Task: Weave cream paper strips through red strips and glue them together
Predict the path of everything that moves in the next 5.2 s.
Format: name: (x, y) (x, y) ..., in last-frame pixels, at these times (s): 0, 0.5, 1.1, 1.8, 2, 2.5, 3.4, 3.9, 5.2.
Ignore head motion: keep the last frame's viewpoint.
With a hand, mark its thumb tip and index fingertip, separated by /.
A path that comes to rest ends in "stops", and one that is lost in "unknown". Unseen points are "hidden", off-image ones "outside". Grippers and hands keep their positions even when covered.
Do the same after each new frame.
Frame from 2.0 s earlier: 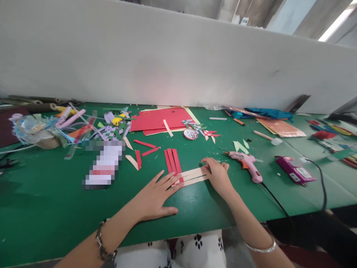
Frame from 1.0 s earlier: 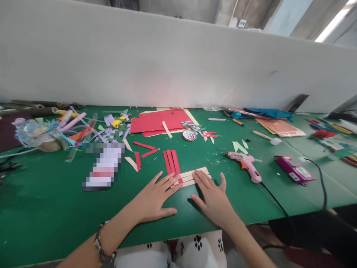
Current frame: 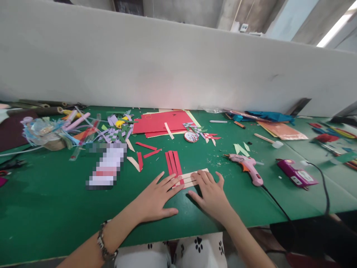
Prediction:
woven red and cream paper strips: (180, 176) (180, 178) (179, 179) (178, 175) (178, 174) (174, 167) (176, 182) (167, 183) (168, 195)
left hand: (178, 213)/(184, 188) (177, 192)/(177, 175) (175, 191)/(176, 182) (175, 183)/(171, 188) (176, 180)/(175, 180) (179, 158)/(173, 168) (177, 172)/(177, 175) (168, 171)/(161, 181) (103, 147)/(110, 148)
right hand: (189, 188)/(191, 178) (188, 190)/(185, 173) (184, 188)/(183, 179) (184, 185)/(183, 183) (186, 176)/(184, 181) (184, 160)/(185, 166) (191, 172)/(196, 180) (196, 160)/(188, 148) (212, 164)/(206, 163)

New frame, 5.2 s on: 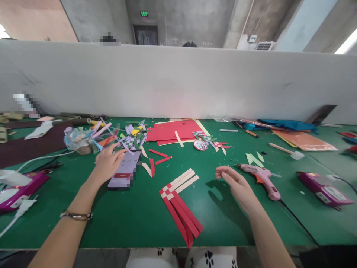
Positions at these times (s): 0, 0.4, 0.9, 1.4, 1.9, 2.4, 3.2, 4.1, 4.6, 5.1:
woven red and cream paper strips: (177, 201) (177, 201) (180, 201) (194, 207) (203, 223) (158, 208) (189, 188) (184, 191) stops
left hand: (123, 152)/(127, 153) (160, 187)/(162, 176) (169, 194)/(167, 196) (188, 196)/(176, 209) (195, 204)/(179, 217) (149, 196)/(139, 205) (181, 178)/(176, 184) (181, 202)/(181, 191) (180, 205)/(183, 189) (184, 203)/(185, 187)
right hand: (221, 172)/(216, 172) (216, 180)/(212, 179) (220, 189)/(215, 189) (222, 190)/(218, 190) (226, 135)/(223, 142) (268, 81)/(272, 92) (201, 172)/(196, 169) (187, 201)/(185, 189) (193, 202)/(191, 198) (191, 199)/(190, 196)

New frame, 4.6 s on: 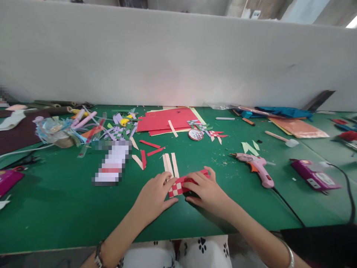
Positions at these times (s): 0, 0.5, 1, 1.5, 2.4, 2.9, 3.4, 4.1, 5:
woven red and cream paper strips: (178, 184) (178, 184) (179, 184) (178, 182) (178, 182) (178, 181) (178, 181) (184, 184) (178, 195)
left hand: (174, 197)/(176, 181) (178, 195)/(179, 178) (170, 197)/(171, 180) (172, 195)/(173, 180) (172, 197)/(173, 185) (172, 191)/(172, 189) (171, 191)/(172, 191) (168, 186)/(169, 182) (173, 177)/(170, 185)
right hand: (187, 194)/(185, 190) (185, 190)/(184, 188) (183, 194)/(181, 180) (176, 195)/(171, 178) (177, 192)/(172, 179) (178, 191)/(177, 191) (178, 191)/(177, 191) (174, 170)/(172, 171) (177, 170)/(181, 176)

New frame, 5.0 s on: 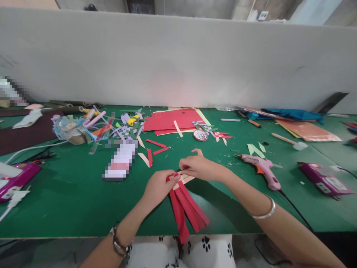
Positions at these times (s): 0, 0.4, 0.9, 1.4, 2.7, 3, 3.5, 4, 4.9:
woven red and cream paper strips: (183, 193) (180, 187) (177, 187) (180, 188) (181, 187) (181, 187) (176, 180) stops
left hand: (178, 176)/(175, 183) (180, 170)/(170, 178) (180, 172)/(170, 179) (180, 174)/(169, 178) (183, 171)/(174, 181) (182, 171)/(179, 180) (182, 173)/(175, 179) (182, 173)/(178, 180) (184, 177)/(182, 183)
right hand: (182, 169)/(186, 174) (184, 167)/(189, 174) (182, 170)/(190, 176) (186, 172)/(193, 178) (187, 171)/(187, 176) (185, 170)/(188, 176) (184, 178)/(194, 178) (186, 178)/(190, 180) (185, 176)/(187, 181)

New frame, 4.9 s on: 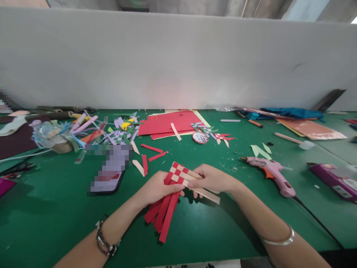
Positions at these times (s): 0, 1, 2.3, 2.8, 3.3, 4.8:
woven red and cream paper strips: (176, 188) (179, 187) (174, 178) (179, 178) (181, 178) (183, 178)
pink hot glue gun: (272, 169) (272, 169) (272, 169) (272, 169) (272, 169) (276, 156)
left hand: (185, 186)/(183, 194) (181, 179)/(181, 188) (172, 186)/(170, 172) (178, 193)/(177, 179) (181, 188)/(182, 178) (178, 178)/(177, 183)
right hand: (185, 186)/(189, 191) (187, 171)/(190, 179) (184, 193)/(176, 175) (187, 190)/(181, 178) (195, 177)/(192, 175) (278, 171)/(277, 169)

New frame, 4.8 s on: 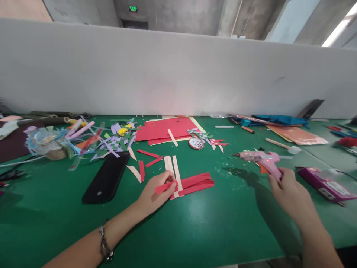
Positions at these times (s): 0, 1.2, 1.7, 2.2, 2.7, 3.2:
pink hot glue gun: (266, 161) (205, 169) (211, 168) (219, 167) (228, 166) (255, 166)
left hand: (175, 183)/(174, 188) (173, 182)/(174, 179) stops
right hand: (267, 174)/(268, 173) (210, 180)/(211, 172) (218, 179)/(217, 171) (226, 178)/(226, 172) (234, 177)/(235, 171) (254, 176)/(261, 180)

